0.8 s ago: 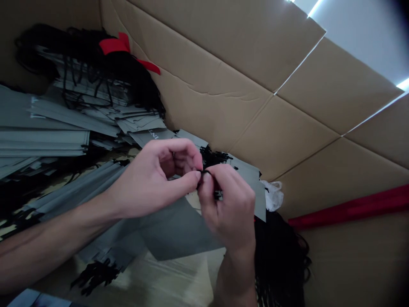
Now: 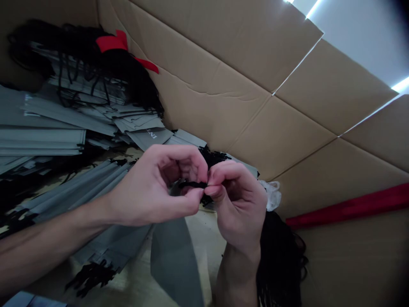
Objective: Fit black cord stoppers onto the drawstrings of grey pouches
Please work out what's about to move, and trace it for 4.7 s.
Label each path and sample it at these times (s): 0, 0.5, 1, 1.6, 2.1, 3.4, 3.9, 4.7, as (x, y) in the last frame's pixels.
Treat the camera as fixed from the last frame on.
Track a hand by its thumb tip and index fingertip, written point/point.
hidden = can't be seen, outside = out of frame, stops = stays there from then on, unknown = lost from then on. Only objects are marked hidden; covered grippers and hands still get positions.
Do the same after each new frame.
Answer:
grey drawstring pouch: (175, 252) (156, 256) (162, 251) (169, 250) (174, 235) (184, 229) (173, 173) (128, 206)
left hand: (203, 194)/(205, 187) (190, 202)/(194, 196) (202, 190)/(206, 187) (211, 188)/(208, 184) (207, 180)/(203, 180) (197, 199)/(186, 193) (179, 166)/(167, 169) (31, 71)/(39, 81)
right hand: (204, 181)/(210, 190) (204, 185)/(199, 202) (206, 180)/(221, 182) (210, 182)/(220, 174) (211, 178)/(203, 179) (228, 167)/(224, 177) (202, 171)/(200, 179) (141, 180)/(146, 171)

